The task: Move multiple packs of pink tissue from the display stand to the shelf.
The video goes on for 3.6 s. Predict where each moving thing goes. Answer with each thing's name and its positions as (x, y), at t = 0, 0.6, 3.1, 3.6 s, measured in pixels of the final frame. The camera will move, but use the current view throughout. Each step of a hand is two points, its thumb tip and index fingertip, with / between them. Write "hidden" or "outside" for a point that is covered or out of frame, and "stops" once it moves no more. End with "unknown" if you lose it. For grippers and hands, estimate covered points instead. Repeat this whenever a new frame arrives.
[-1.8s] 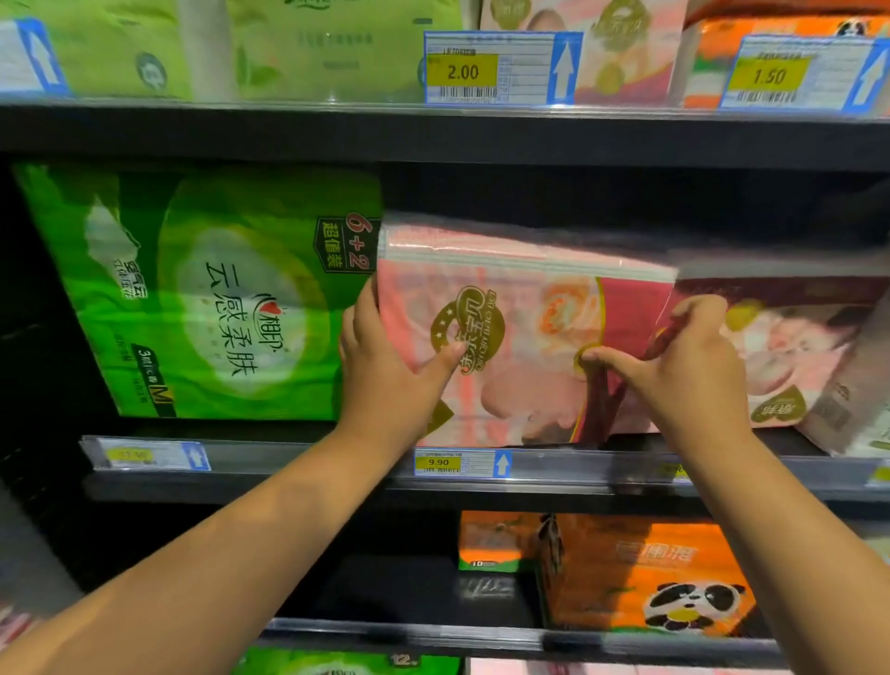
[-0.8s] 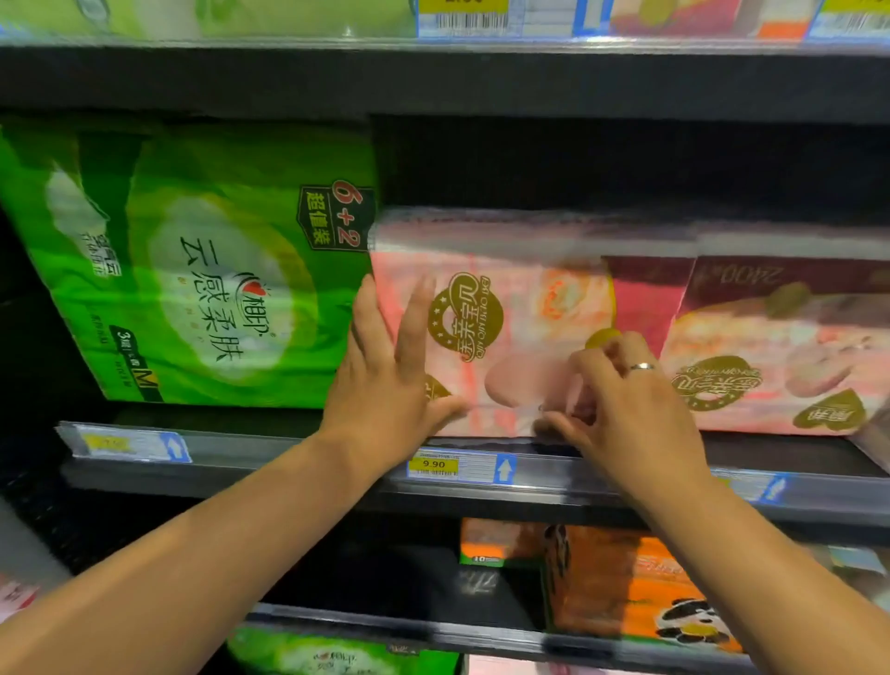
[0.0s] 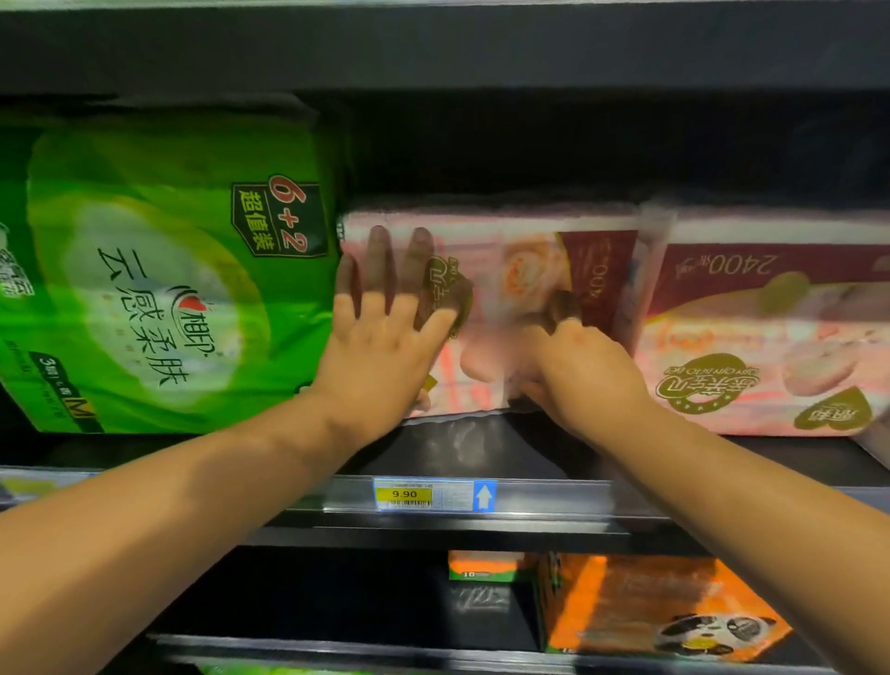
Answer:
left hand: (411, 404)/(445, 278) (447, 368)/(447, 310) (362, 310)/(336, 228) (415, 351)/(423, 317)
right hand: (529, 362)/(530, 330) (519, 317)/(551, 284) (403, 269)/(436, 187) (430, 283)/(453, 213)

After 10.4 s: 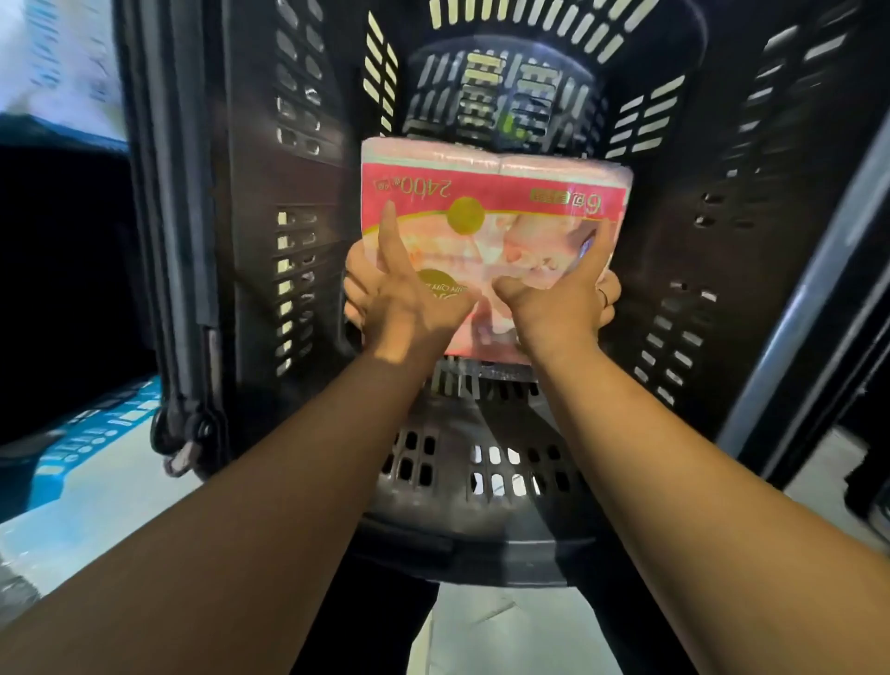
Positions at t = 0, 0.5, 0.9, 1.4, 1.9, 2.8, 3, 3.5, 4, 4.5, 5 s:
pink tissue pack with maroon top band: (489, 253) (518, 267) hidden hidden hidden hidden hidden hidden hidden hidden hidden
left hand: (474, 288)/(381, 197) (473, 340)/(225, 102) unknown
right hand: (501, 278)/(608, 220) (561, 301)/(860, 133) unknown

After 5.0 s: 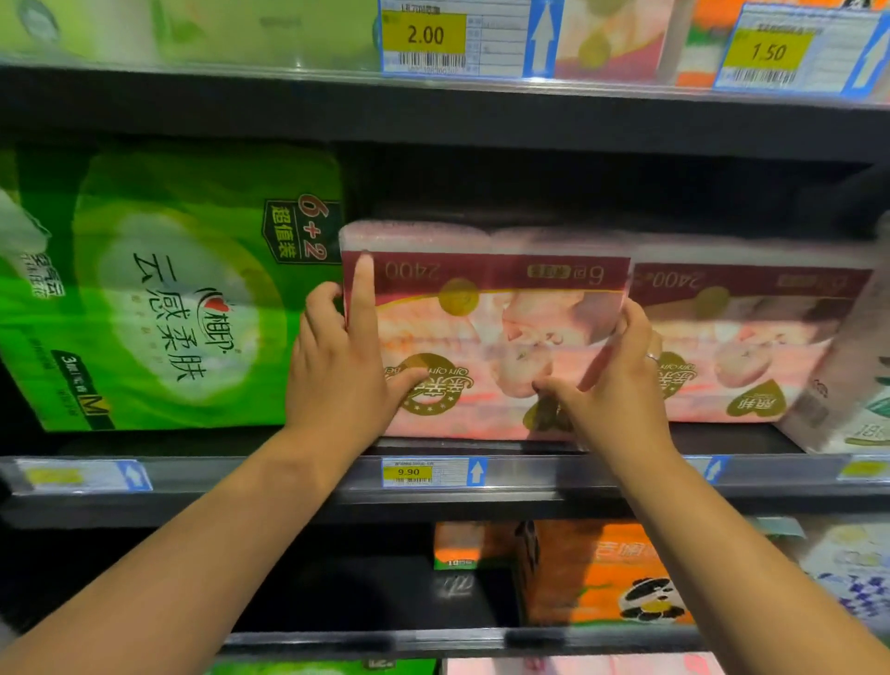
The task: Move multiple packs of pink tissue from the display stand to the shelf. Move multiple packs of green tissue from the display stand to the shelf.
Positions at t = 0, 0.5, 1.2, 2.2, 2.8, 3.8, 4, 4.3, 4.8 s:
pink tissue pack with maroon top band: (481, 334) (480, 321) (474, 293) (495, 297) (495, 297) hidden hidden hidden hidden
left hand: (429, 382)/(364, 264) (413, 411)/(397, 307) (404, 352)/(411, 319) (420, 406)/(391, 320) unknown
right hand: (537, 379)/(613, 294) (526, 402)/(561, 303) (514, 351)/(493, 323) (474, 379)/(478, 322) outside unknown

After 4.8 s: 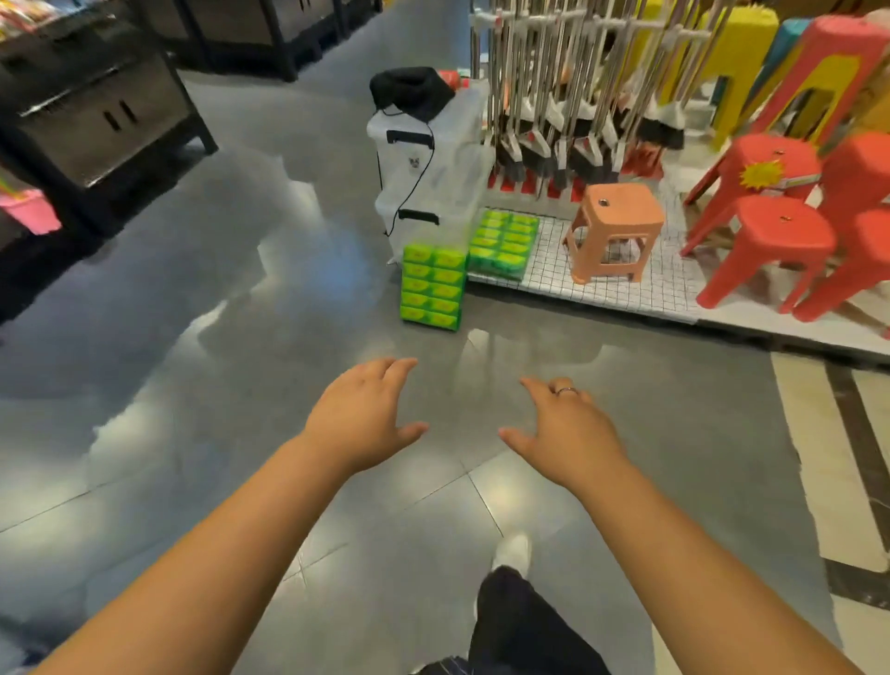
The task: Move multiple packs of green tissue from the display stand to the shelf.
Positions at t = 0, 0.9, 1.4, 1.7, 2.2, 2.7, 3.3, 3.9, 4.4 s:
green and yellow tissue multipack: (432, 287) (432, 287) (432, 287) (432, 287) (432, 285) (429, 295) (424, 285) (425, 255) (447, 281)
left hand: (432, 409)/(416, 343) (408, 184)/(407, 165) (416, 223)/(421, 210) (417, 248)/(424, 233) (417, 265)/(423, 248) (428, 273)/(443, 257) (426, 233)/(428, 230) (414, 168)/(429, 185) (446, 186)/(467, 207)
right hand: (498, 412)/(522, 362) (441, 188)/(458, 178) (442, 228)/(456, 217) (448, 256)/(462, 242) (443, 274)/(452, 257) (439, 278)/(450, 266) (447, 264)/(471, 272) (440, 244)/(458, 272) (458, 259)/(468, 296)

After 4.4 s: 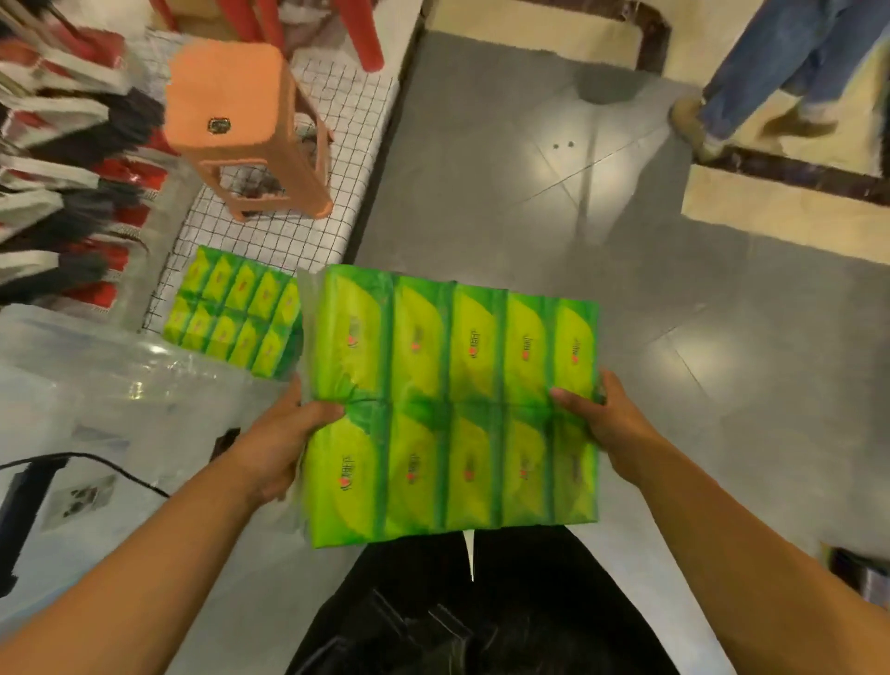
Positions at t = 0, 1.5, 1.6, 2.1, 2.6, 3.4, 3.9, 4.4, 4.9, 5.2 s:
green and yellow tissue multipack: (453, 404) outside outside outside outside outside outside outside outside outside
left hand: (362, 410)/(355, 361) outside outside outside outside outside outside outside outside outside
right hand: (557, 380)/(578, 364) outside outside outside outside unknown

